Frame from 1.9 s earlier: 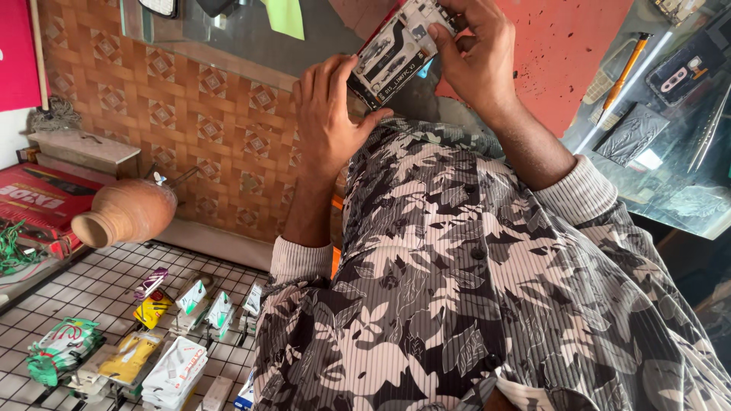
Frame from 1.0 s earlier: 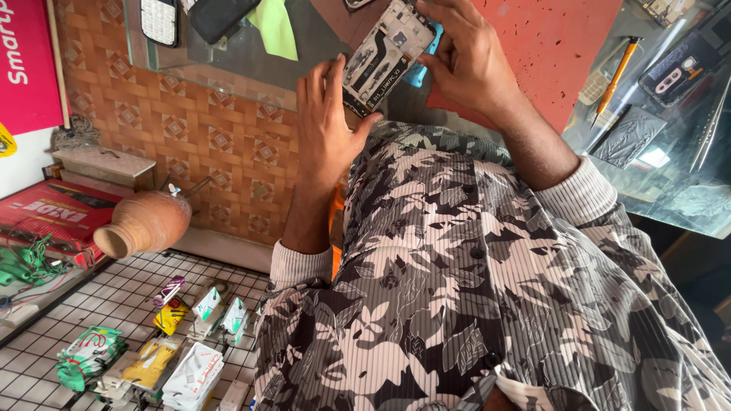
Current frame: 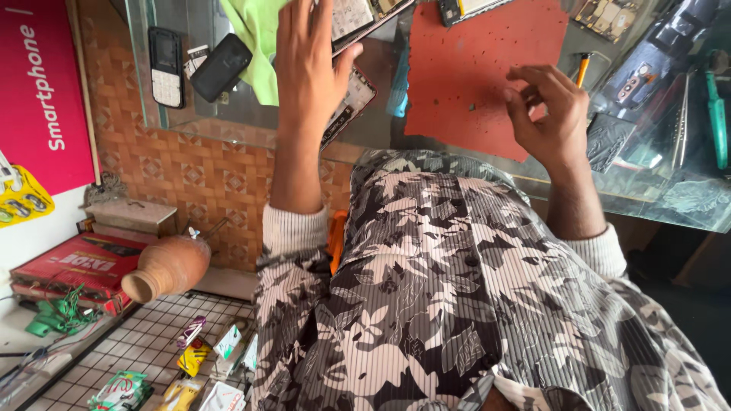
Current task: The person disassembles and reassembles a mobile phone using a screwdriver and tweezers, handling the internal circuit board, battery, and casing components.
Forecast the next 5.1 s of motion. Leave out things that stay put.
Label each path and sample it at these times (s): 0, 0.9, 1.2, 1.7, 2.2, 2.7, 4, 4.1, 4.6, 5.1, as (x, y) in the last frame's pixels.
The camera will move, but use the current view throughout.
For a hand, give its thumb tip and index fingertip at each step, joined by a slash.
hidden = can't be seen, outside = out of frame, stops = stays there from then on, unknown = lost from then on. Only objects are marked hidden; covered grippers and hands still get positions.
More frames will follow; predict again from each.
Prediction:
Nokia battery: hidden (462, 89) (488, 98) (502, 117) (504, 117) (365, 25) (366, 17) stops
open black phone with yellow-edged battery: (471, 8) (471, 8) (471, 8) (471, 8) (471, 8) hidden hidden (515, 54) (502, 89) (505, 89)
orange screwdriver: (581, 71) (581, 71) (581, 71) (581, 71) (581, 71) (581, 71) (616, 88) (632, 97) (573, 110) (567, 115)
left hand: (359, 49)/outside (464, 84)/(455, 72) (493, 98)/(484, 87) (491, 112)/(491, 111) (500, 118)/(495, 113) (354, 9)/(351, 2) unknown
right hand: (509, 90)/(514, 72) (550, 95)/(549, 92) (551, 95)/(550, 91) (507, 118)/(507, 113) (510, 112)/(509, 107) (508, 106)/(504, 87) (617, 111)/(629, 109) (626, 101)/(645, 103) (566, 115)/(623, 110) (562, 118)/(614, 119)

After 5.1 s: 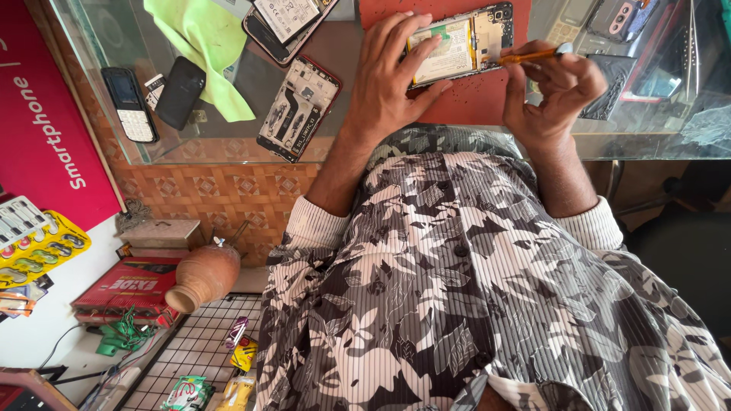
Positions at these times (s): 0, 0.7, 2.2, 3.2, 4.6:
orange screwdriver: (530, 56) (566, 41) (511, 110) (672, 30) outside
open phone with pale pink rim: (289, 29) (289, 29) (289, 29) (289, 29) (307, 4)
black back cover with camera lenses: (617, 17) (617, 17) (617, 17) (617, 17) outside
left hand: (450, 82)/(439, 40) (473, 64)/(476, 54) (454, 26)/(459, 11) (544, 26)/(560, 9) (313, 45)/outside
right hand: (518, 65)/(567, 57) (546, 49)/(620, 28) (515, 114)/(538, 101) (667, 41)/(679, 21) (609, 26)/outside

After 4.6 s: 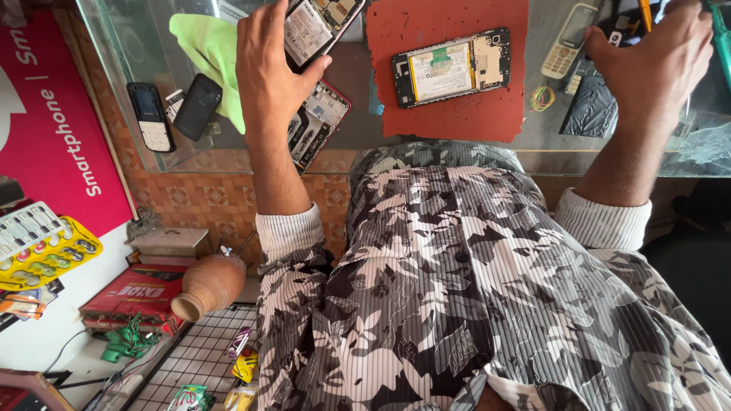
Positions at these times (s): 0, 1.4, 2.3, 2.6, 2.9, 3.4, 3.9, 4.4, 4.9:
Nokia battery: (304, 31) (313, 19) (365, 44) stops
orange screwdriver: (645, 15) (647, 12) (644, 16) (645, 18) (642, 20) (641, 18) (640, 20) (656, 22) outside
open phone with pale pink rim: (321, 25) (322, 17) (373, 30) (394, 35) stops
blue Vivo back cover: hidden hidden (283, 16) (283, 16) (277, 17) (328, 54) (365, 56) outside outside
black back cover with camera lenses: (623, 21) (616, 20) (620, 15) (622, 9) (622, 10) (621, 8) (619, 8) (636, 7) outside
left hand: (325, 62)/outside (327, 44)/outside (378, 49)/(341, 3) (321, 22)/outside (311, 19)/outside (297, 56)/(375, 22) (315, 70)/(403, 31) (347, 32)/outside (329, 30)/outside
right hand: (600, 49)/(671, 14) (605, 54)/(663, 13) (603, 55)/(658, 12) (604, 55)/(660, 15) (606, 58)/(659, 17) (605, 56)/(658, 14) (603, 56)/(658, 12) (611, 58)/(672, 14) (605, 31)/outside

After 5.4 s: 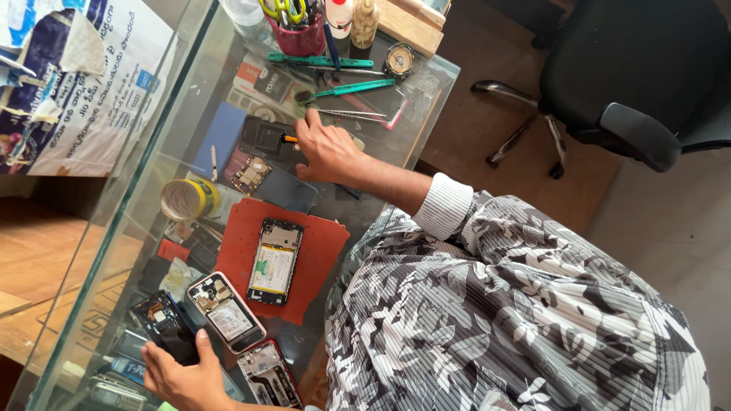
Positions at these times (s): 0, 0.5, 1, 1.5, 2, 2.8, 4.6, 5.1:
red-edged phone chassis: (270, 377) (270, 377) (270, 377) (270, 377) (270, 377) (270, 377) (270, 377) (214, 388)
Nokia battery: (231, 320) (231, 320) (231, 320) (231, 320) (231, 320) (219, 310) hidden hidden
orange screwdriver: (290, 139) (298, 139) (319, 136) (317, 148) (307, 146) (349, 119) (199, 277) (179, 287)
open phone with pale pink rim: (226, 312) (226, 312) (226, 312) (226, 312) (226, 312) (216, 300) (152, 396) (141, 401)
blue Vivo back cover: (167, 328) (163, 329) (164, 334) (207, 266) (202, 246) (202, 226) stops
black back cover with camera lenses: (267, 137) (278, 144) (284, 139) (276, 178) (240, 160) (285, 107) (159, 363) (140, 390)
left hand: (204, 335)/(153, 345) (198, 337)/(152, 352) (199, 342)/(156, 357) (236, 277)/(176, 283) (240, 254)/(170, 260) (237, 294)/(162, 304) outside (235, 392)/outside
right hand: (300, 170)/(307, 133) (308, 174)/(317, 136) (313, 150)/(316, 135) (315, 160)/(313, 155) (303, 159)/(301, 158) (337, 115)/(334, 117) (194, 292)/(213, 288) (177, 299)/(196, 298)

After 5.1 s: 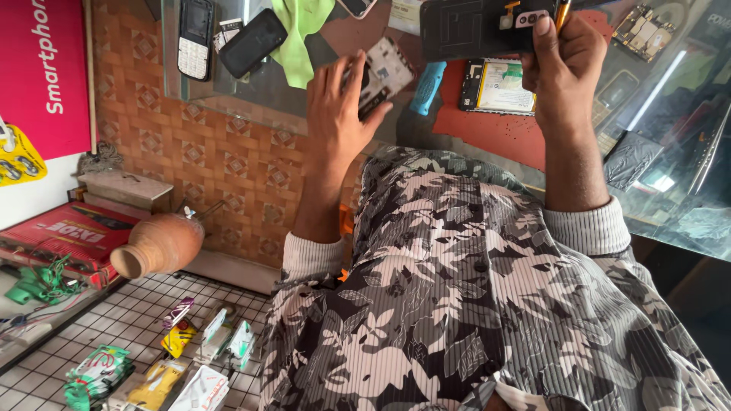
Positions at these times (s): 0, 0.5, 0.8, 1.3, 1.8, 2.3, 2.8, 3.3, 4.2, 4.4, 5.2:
red-edged phone chassis: (383, 74) (352, 58) (373, 64) stops
open black phone with yellow-edged battery: (505, 88) (505, 88) (505, 88) (527, 85) (522, 87) (523, 92) stops
orange screwdriver: (562, 15) (524, 2) outside (692, 104) (628, 100) (610, 97) (602, 95) (604, 96) (598, 87) (592, 88) (598, 90)
black back cover with camera lenses: (482, 27) (447, 17) (424, 7) (436, 6) stops
left hand: (389, 106)/(358, 51) (368, 85)/(324, 35) (403, 54)/(370, 12) (517, 127)/(535, 52) (535, 115)/(550, 81) (533, 118)/(552, 84) stops
right hand: (544, 18)/(532, 39) outside outside (672, 94)/outside (606, 102)/(671, 107) (589, 99)/(647, 101) (584, 100)/(636, 99) (584, 101)/(639, 99) (578, 86)/(628, 75) (579, 98)/(625, 84) (584, 93)/(633, 76)

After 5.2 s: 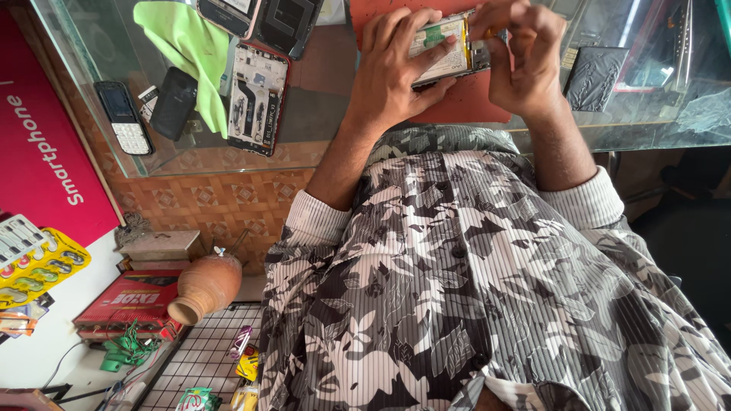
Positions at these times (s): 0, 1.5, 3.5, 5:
open black phone with yellow-edged battery: (445, 48) (446, 45) (444, 53) (464, 53)
orange screwdriver: (491, 32) (533, 106) (558, 39) (517, 5)
left hand: (452, 79)/(453, 41) (465, 28)/(461, 18) unknown
right hand: (486, 37)/(512, 9) (520, 92)/(525, 82) (531, 50)/(609, 31) (506, 7)/outside

